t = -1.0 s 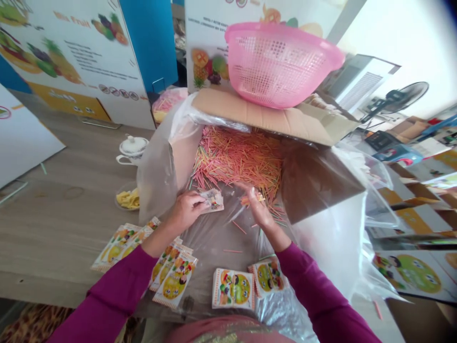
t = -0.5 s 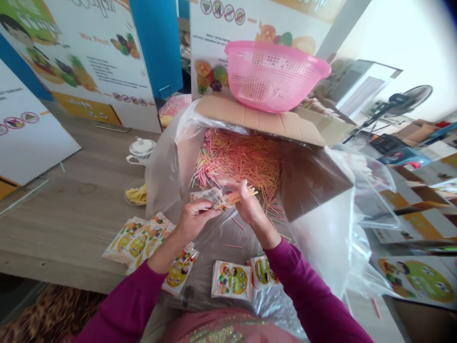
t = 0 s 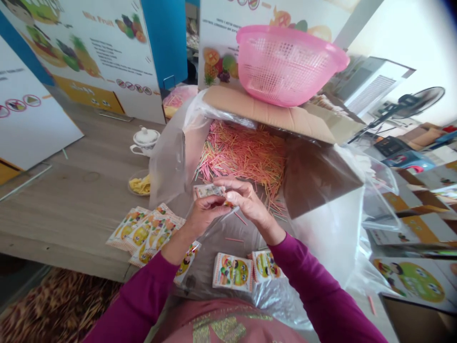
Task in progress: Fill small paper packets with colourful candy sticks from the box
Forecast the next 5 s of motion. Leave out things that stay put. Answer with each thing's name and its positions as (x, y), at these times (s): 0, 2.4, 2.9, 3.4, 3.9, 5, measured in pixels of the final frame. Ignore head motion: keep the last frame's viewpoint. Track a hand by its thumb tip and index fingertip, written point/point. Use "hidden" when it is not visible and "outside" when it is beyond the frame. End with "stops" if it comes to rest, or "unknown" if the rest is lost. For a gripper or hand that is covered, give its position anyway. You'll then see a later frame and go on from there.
small printed paper packet: (216, 201) (183, 254) (183, 254) (183, 254) (183, 254) hidden
small printed paper packet: hidden (213, 194) (213, 194) (215, 191) (217, 199) (183, 251)
bunch of colourful candy sticks: hidden hidden (255, 178) (239, 202) (245, 193) hidden
left hand: (233, 209)/(231, 202) (207, 203)/(215, 207) (213, 200)/(211, 204) (211, 198)/(213, 200) (223, 204)/(217, 203) (176, 251)/(182, 233)

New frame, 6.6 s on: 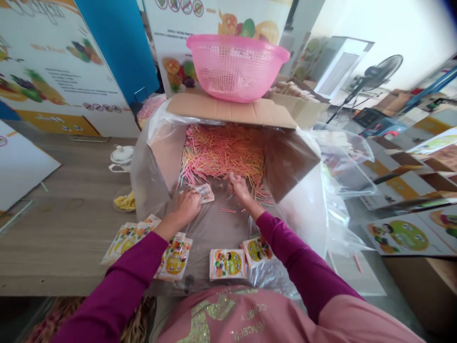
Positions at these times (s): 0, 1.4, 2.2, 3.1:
small printed paper packet: (203, 193) (208, 227) (205, 223) (207, 218)
bunch of colourful candy sticks: (233, 181) (222, 210) (252, 194) (231, 204)
left hand: (198, 199)/(200, 204) (194, 231)/(200, 234) (199, 227)/(196, 238) (207, 224)/(206, 228)
right hand: (228, 168)/(226, 181) (225, 214)/(224, 215) (239, 194)/(242, 193) (229, 186)/(207, 193)

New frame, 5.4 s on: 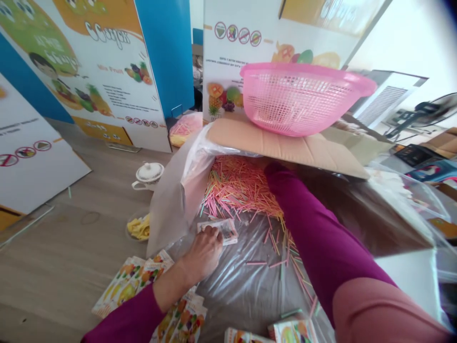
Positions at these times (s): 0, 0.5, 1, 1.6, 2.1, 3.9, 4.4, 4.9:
small printed paper packet: (220, 232) (220, 232) (220, 232) (221, 236) (238, 283) (183, 329) stops
bunch of colourful candy sticks: hidden hidden (269, 167) (255, 230) (263, 289) hidden hidden hidden
left hand: (213, 246)/(222, 244) (218, 243)/(223, 245) (218, 242)/(221, 241) (219, 250)/(213, 254) (246, 300)/(234, 289) (187, 293)/(198, 278) (222, 235)/(222, 235) (224, 237)/(226, 237)

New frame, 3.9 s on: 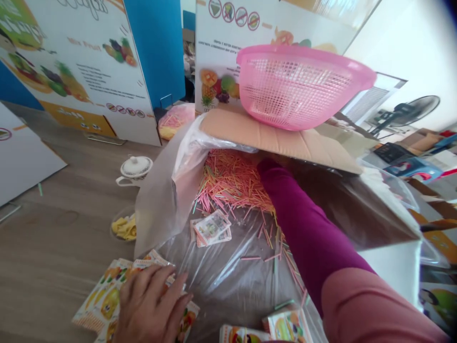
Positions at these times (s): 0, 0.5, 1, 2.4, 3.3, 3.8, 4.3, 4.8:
small printed paper packet: (212, 226) (212, 226) (212, 226) (212, 226) (212, 226) (212, 226) (217, 229) (231, 266)
bunch of colourful candy sticks: hidden hidden hidden (251, 240) (271, 221) (251, 235) (253, 243) (304, 271)
left hand: (179, 296)/(190, 280) (215, 233)/(215, 233) (217, 235)/(219, 234) (214, 238)/(217, 234) (214, 235)/(217, 234) (214, 231)/(217, 232) (211, 232)/(212, 235) (237, 277)/(231, 269)

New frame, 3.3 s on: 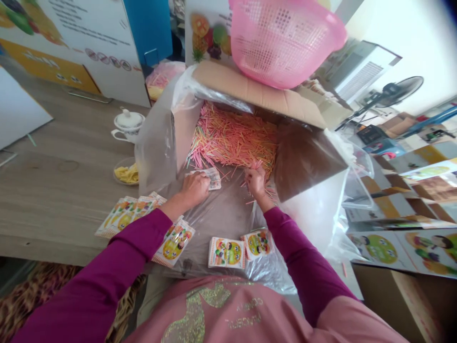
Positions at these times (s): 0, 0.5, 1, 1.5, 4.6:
small printed paper packet: (207, 179) (207, 179) (207, 180) (218, 198) (174, 242)
bunch of colourful candy sticks: (252, 174) (235, 185) (236, 190) (266, 182) hidden
left hand: (204, 186)/(207, 186) (205, 182)/(207, 184) (202, 182)/(203, 185) (222, 203)/(217, 201) (202, 184)/(205, 186)
right hand: (245, 168)/(250, 171) (227, 183)/(228, 190) (223, 188)/(229, 195) (266, 176)/(242, 190) unknown

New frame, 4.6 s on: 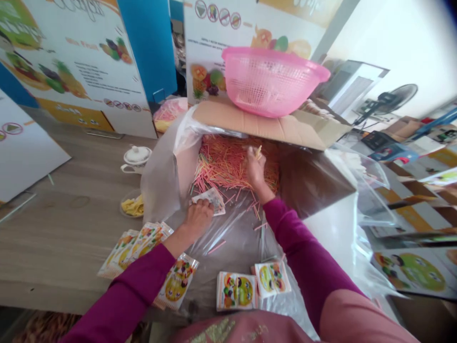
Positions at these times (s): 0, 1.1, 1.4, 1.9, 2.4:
small printed paper packet: (211, 201) (212, 202) (212, 203) (229, 222) (228, 231)
bunch of colourful candy sticks: hidden (240, 214) (241, 212) (254, 217) (248, 229)
left hand: (208, 211)/(211, 212) (206, 211)/(206, 215) (207, 211)/(206, 213) (232, 230)/(225, 229) (237, 238)/(229, 233)

